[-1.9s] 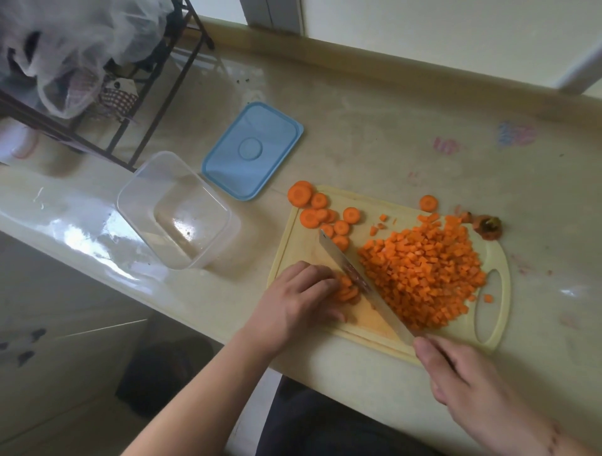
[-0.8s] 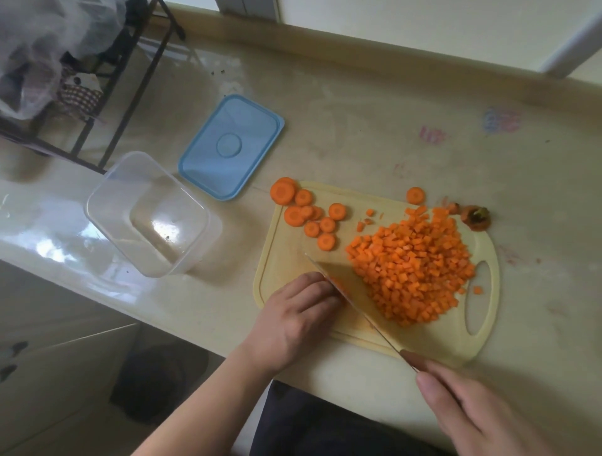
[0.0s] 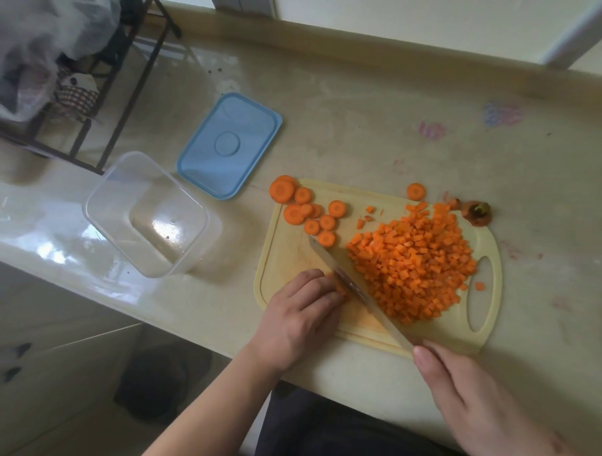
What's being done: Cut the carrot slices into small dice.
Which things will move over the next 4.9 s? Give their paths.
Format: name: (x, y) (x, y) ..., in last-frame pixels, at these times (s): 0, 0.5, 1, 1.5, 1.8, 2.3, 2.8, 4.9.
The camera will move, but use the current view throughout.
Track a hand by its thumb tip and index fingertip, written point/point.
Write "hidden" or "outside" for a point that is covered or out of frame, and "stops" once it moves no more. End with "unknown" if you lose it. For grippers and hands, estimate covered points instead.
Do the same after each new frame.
steel cleaver: (365, 296) (363, 306) (360, 307) (349, 295) (352, 299) (352, 308) (384, 304) hidden
left hand: (336, 297)/(335, 290) (336, 297)/(338, 289) (333, 300)/(334, 292) (333, 301)/(332, 292) (325, 300)/(326, 295) (328, 298)/(329, 291) (322, 297)/(329, 291) unknown
right hand: (410, 345)/(392, 345) (408, 359)/(380, 354) (404, 360)/(385, 379) (409, 345)/(386, 366) (409, 347)/(390, 376) (389, 363)/(368, 346) (439, 363)/(399, 348) unknown

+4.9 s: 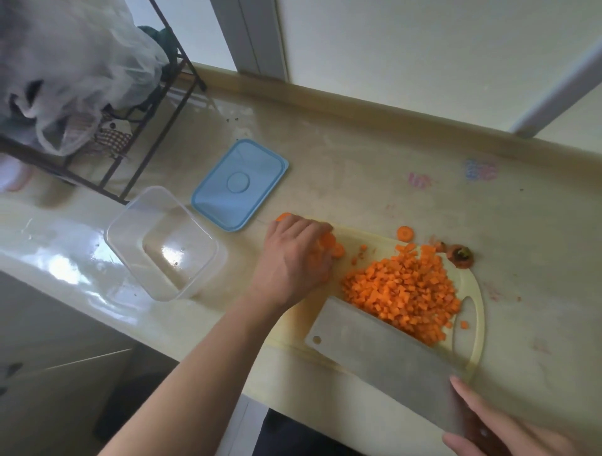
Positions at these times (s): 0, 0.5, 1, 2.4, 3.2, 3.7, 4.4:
steel cleaver: hidden (339, 329) (334, 340) (332, 342) (343, 373) (342, 383) (350, 388)
small stack of carrot slices: hidden (305, 307) hidden (304, 317) (318, 333) (319, 346) (305, 314)

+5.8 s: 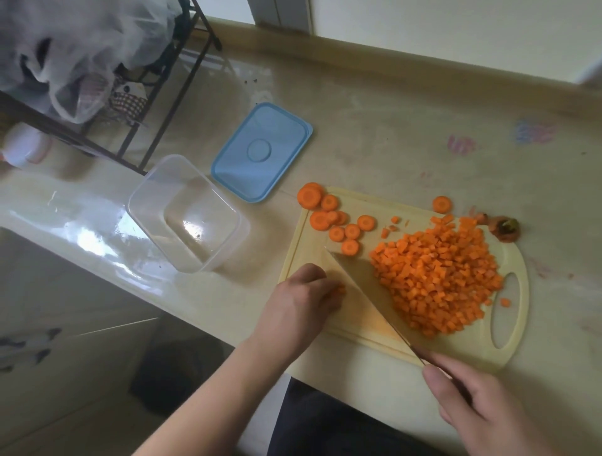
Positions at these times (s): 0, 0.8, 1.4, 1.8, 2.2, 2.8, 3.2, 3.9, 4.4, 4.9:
steel cleaver: (375, 302) (376, 304) (383, 300) (389, 307) (380, 295) (377, 303) (382, 308) (393, 300) (441, 292) (435, 332)
small stack of carrot slices: (339, 291) (350, 296) (364, 303) hidden hidden hidden (355, 298) hidden hidden hidden
left hand: (337, 295)/(338, 284) (349, 295)/(346, 278) (359, 300)/(363, 292) (355, 307)/(360, 296) (361, 306)/(361, 298) (360, 310)/(361, 302) (354, 317)/(354, 310) (354, 316)/(358, 305) (371, 283)/(385, 283) (396, 300)/(382, 295)
right hand: (430, 384)/(408, 340) (442, 376)/(407, 358) (463, 366)/(416, 338) (454, 370)/(418, 332) (425, 337)/(426, 377) (434, 360)/(409, 368) (438, 356)/(426, 389) (442, 367)/(424, 362) (527, 384)/(470, 336) (509, 387)/(500, 335)

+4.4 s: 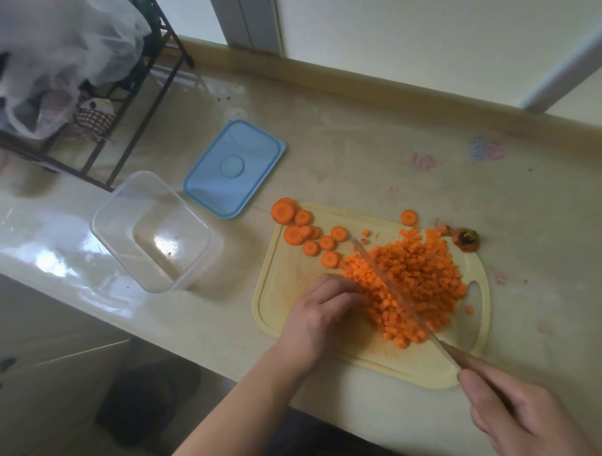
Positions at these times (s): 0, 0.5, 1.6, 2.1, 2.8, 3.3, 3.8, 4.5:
steel cleaver: (406, 304) (404, 343) hidden (341, 317) (339, 320) (331, 310) (338, 333) (340, 343)
left hand: (345, 296)/(358, 295) (367, 312)/(355, 308) unknown
right hand: (483, 390)/(435, 345) (471, 393)/(464, 342) unknown

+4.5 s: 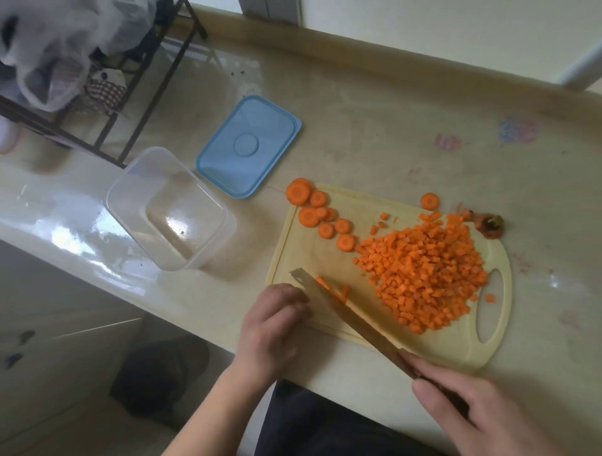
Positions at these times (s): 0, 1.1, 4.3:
steel cleaver: (359, 325) (362, 363) hidden
left hand: (295, 300)/(311, 307) (324, 271)/(322, 277) unknown
right hand: (423, 396)/(400, 353) (419, 418)/(404, 359) unknown

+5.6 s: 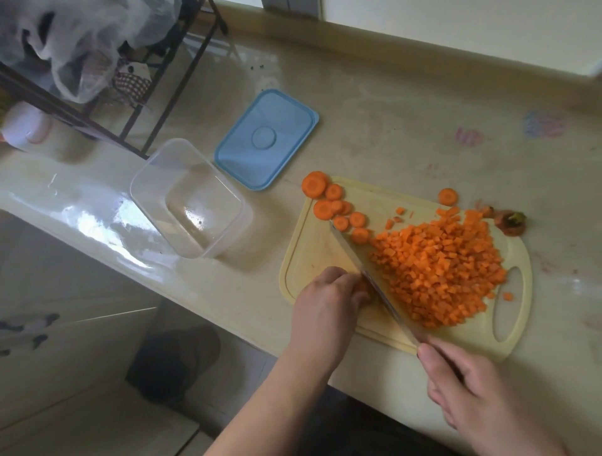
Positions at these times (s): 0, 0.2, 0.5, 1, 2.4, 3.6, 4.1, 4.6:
steel cleaver: (379, 285) (379, 286) (390, 294) (393, 305) (389, 305) (482, 358) (440, 345) (419, 344)
left hand: (364, 292)/(364, 284) (368, 288)/(358, 281) (367, 295)/(355, 274) (362, 293)/(364, 286) (360, 294)/(358, 288) (429, 312)/(403, 313) (411, 238)/(403, 240) (317, 204)/(320, 196)
right hand: (438, 359)/(401, 324) (439, 354)/(402, 318) (464, 374)/(414, 340) (458, 386)/(428, 355) (447, 375)/(413, 342) (533, 414)/(501, 368) (489, 412)/(477, 369) (458, 417)/(450, 385)

